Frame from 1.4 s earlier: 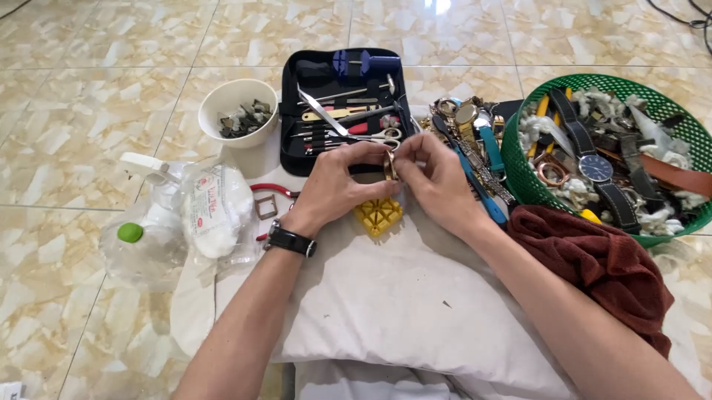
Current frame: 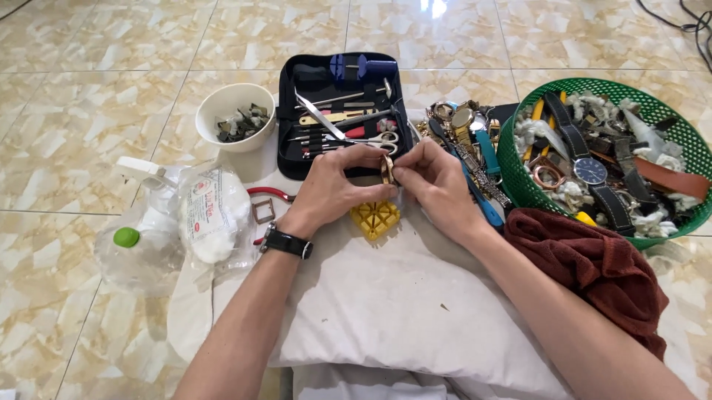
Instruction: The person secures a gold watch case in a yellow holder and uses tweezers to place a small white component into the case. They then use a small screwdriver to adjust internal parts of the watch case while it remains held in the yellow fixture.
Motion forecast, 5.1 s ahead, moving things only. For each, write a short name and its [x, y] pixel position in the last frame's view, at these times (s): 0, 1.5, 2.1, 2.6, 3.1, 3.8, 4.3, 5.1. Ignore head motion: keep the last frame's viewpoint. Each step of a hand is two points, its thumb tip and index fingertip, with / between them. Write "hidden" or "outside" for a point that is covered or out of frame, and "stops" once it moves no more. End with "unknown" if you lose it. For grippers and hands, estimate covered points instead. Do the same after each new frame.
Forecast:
right hand: [400, 173]/[398, 166] [399, 175]/[397, 168] [396, 164]/[394, 157] [399, 170]/[396, 163] [398, 170]/[396, 163] [395, 163]/[393, 156] [396, 169]/[392, 161] [404, 159]/[399, 152]

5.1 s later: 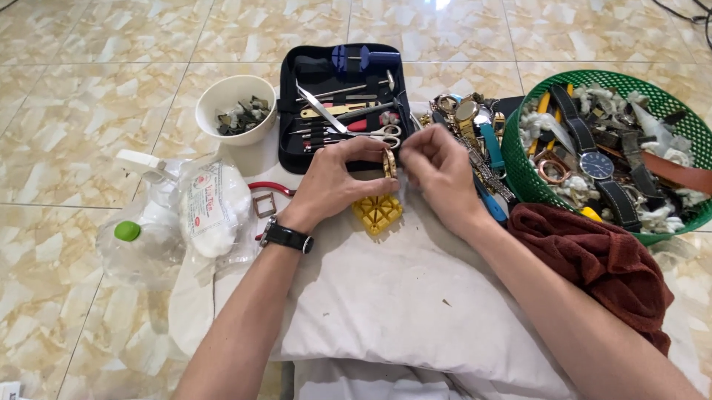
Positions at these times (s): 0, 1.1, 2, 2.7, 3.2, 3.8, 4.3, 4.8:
gold watch case: [389, 163] [381, 150] [381, 157] [385, 190] stops
metal tweezers: [416, 121] [416, 121] [416, 121] [416, 121] [423, 135] [409, 125] [402, 130] [404, 139]
left hand: [397, 188]/[390, 149] [393, 175]/[380, 131] [392, 181]/[372, 142] [354, 135]/[358, 149] [362, 157]/[365, 145] [366, 161]/[365, 151] [365, 161]/[367, 144] [393, 134]/[389, 117]
right hand: [405, 154]/[400, 148] [417, 163]/[412, 157] [399, 172]/[409, 158] [421, 159]/[407, 153] [427, 154]/[435, 141] [428, 133]/[422, 133] [417, 146]/[417, 142] [414, 154]/[412, 148]

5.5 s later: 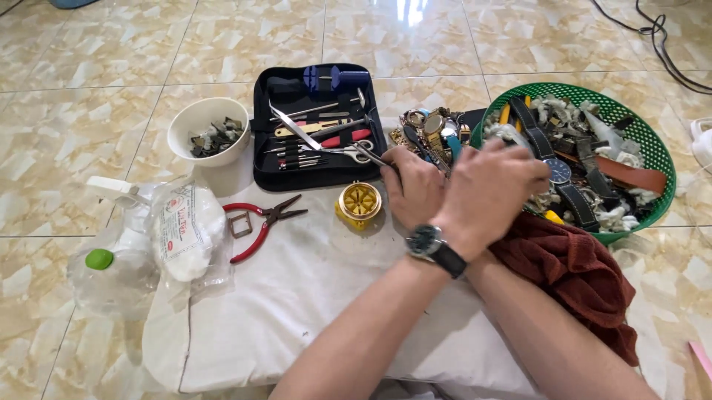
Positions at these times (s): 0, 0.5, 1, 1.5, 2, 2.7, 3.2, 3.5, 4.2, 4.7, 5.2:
metal tweezers: [376, 158] [364, 159] [350, 161] [223, 237] [232, 252] [241, 246] [243, 243] [242, 241] [243, 226] [243, 239] [250, 238]
plastic bag of cotton wool: [189, 233] [189, 233] [189, 233] [190, 256] [199, 244] [210, 236] [212, 235] [213, 234] [216, 232] stops
left hand: [546, 181]/[544, 178] [409, 149]/[414, 139] [303, 168]/[310, 158] [211, 194]/[224, 179] [208, 201]/[217, 180] [213, 194]/[221, 185] [213, 193]/[223, 184] [215, 189]/[223, 182] [218, 192]/[229, 185] stops
right hand: [385, 169]/[383, 162] [397, 166]/[394, 160] [371, 174]/[369, 165] [243, 244]/[242, 234] [247, 259]/[257, 255] [253, 250]/[266, 250] [252, 251]/[264, 247] [252, 245]/[262, 244] [261, 235]/[263, 240] [253, 246]/[264, 243] [263, 243]/[269, 243]

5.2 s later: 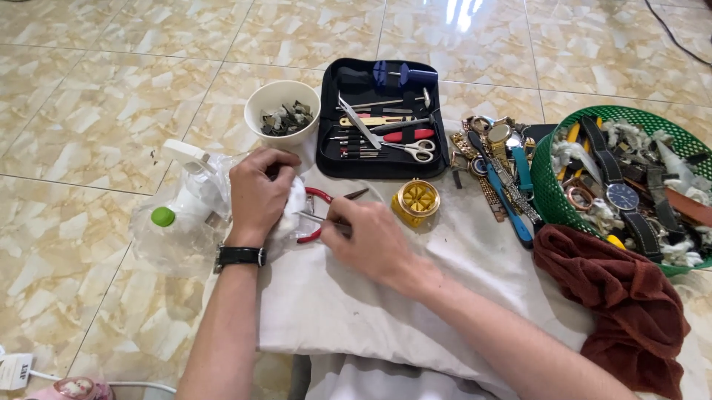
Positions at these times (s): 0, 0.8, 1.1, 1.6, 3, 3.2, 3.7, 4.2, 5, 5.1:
metal tweezers: [316, 218] [315, 221] [323, 203] [313, 224] [338, 205] [342, 202] [335, 182] [335, 173] [344, 168] [344, 167]
plastic bag of cotton wool: [287, 206] [281, 208] [284, 209] [281, 210] [303, 204] [304, 206] [295, 224] stops
small white cotton tuft: hidden hidden hidden hidden [322, 186] [327, 187] [323, 156] [309, 134] [324, 152] [320, 147]
left hand: [289, 169]/[299, 165] [286, 169]/[297, 164] [286, 169]/[297, 165] [287, 169]/[298, 165] [299, 167]/[308, 174] [294, 169]/[306, 169] [336, 166]/[326, 149] [314, 136]/[312, 132] [320, 144]/[325, 159] [315, 147]/[326, 149]
right hand: [326, 225]/[330, 226] [327, 228]/[330, 233] [331, 220]/[331, 222] [324, 232]/[328, 234] [341, 214]/[342, 225] [346, 214]/[347, 220] [335, 187]/[337, 192] [340, 190]/[343, 195] [350, 183]/[348, 190] [351, 182]/[349, 190]

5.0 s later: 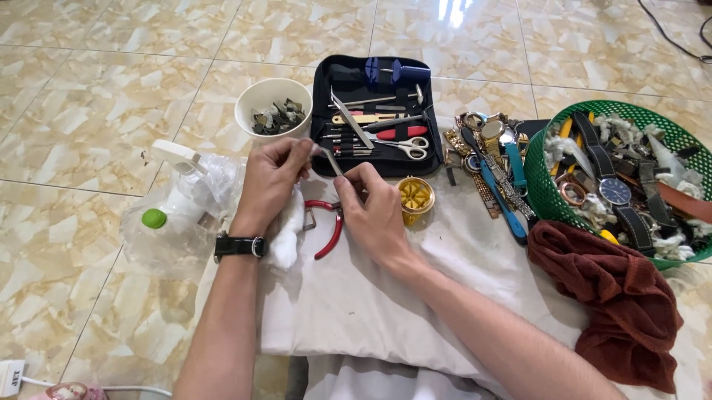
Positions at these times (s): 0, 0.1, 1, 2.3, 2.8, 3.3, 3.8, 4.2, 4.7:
metal tweezers: [335, 164] [335, 164] [330, 163] [325, 155] [327, 166] [328, 168] [330, 167] [326, 165] [237, 159]
small white cotton tuft: [315, 149] [310, 144] [317, 151] [309, 148] [309, 147] [310, 151] [314, 147] [311, 147] [211, 142]
clear spray bottle with white trigger: [170, 216] [170, 216] [170, 216] [170, 216] [170, 216] [170, 216] [170, 216] [170, 216] [156, 219]
left hand: [310, 141]/[316, 156] [306, 144]/[317, 146] [317, 152]/[326, 162] [316, 154]/[312, 141] [312, 154]/[298, 131] [317, 160]/[299, 137] [306, 161]/[300, 126] [283, 165]/[268, 161] [213, 171]/[190, 157]
right hand: [342, 179]/[340, 187] [343, 179]/[341, 187] [338, 180]/[336, 185] [335, 173]/[334, 172] [334, 180]/[332, 177] [333, 180]/[327, 174] [337, 182]/[332, 180] [335, 181]/[330, 179] [251, 165]/[247, 168]

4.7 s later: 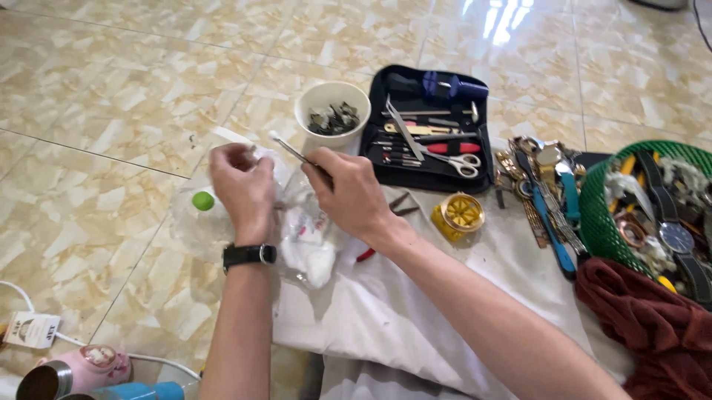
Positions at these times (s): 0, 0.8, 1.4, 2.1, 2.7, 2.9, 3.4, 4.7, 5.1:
metal tweezers: [296, 154] [279, 154] [284, 158] [285, 156] [286, 156] [284, 156] [352, 157] [498, 188] [494, 188]
small white cotton tuft: [274, 136] [262, 146] [268, 148] [270, 145] [272, 146] [270, 144] [332, 145] [479, 171] [476, 173]
clear spray bottle with white trigger: [209, 203] [213, 200] [214, 200] [213, 200] [214, 202] [211, 203] [222, 196] stops
left hand: [264, 163]/[245, 147] [272, 163]/[229, 124] [268, 164]/[235, 127] [276, 164]/[233, 124] [273, 163]/[237, 126] [277, 160]/[231, 122] [295, 137]/[289, 119] [471, 191]/[463, 171] [409, 168]/[395, 148]
right hand: [308, 162]/[304, 164] [290, 166]/[289, 168] [293, 168]/[295, 172] [293, 166]/[294, 171] [293, 167]/[294, 171] [295, 166]/[294, 169] [360, 169]/[360, 167] [509, 197]/[501, 190] [504, 199]/[497, 192]

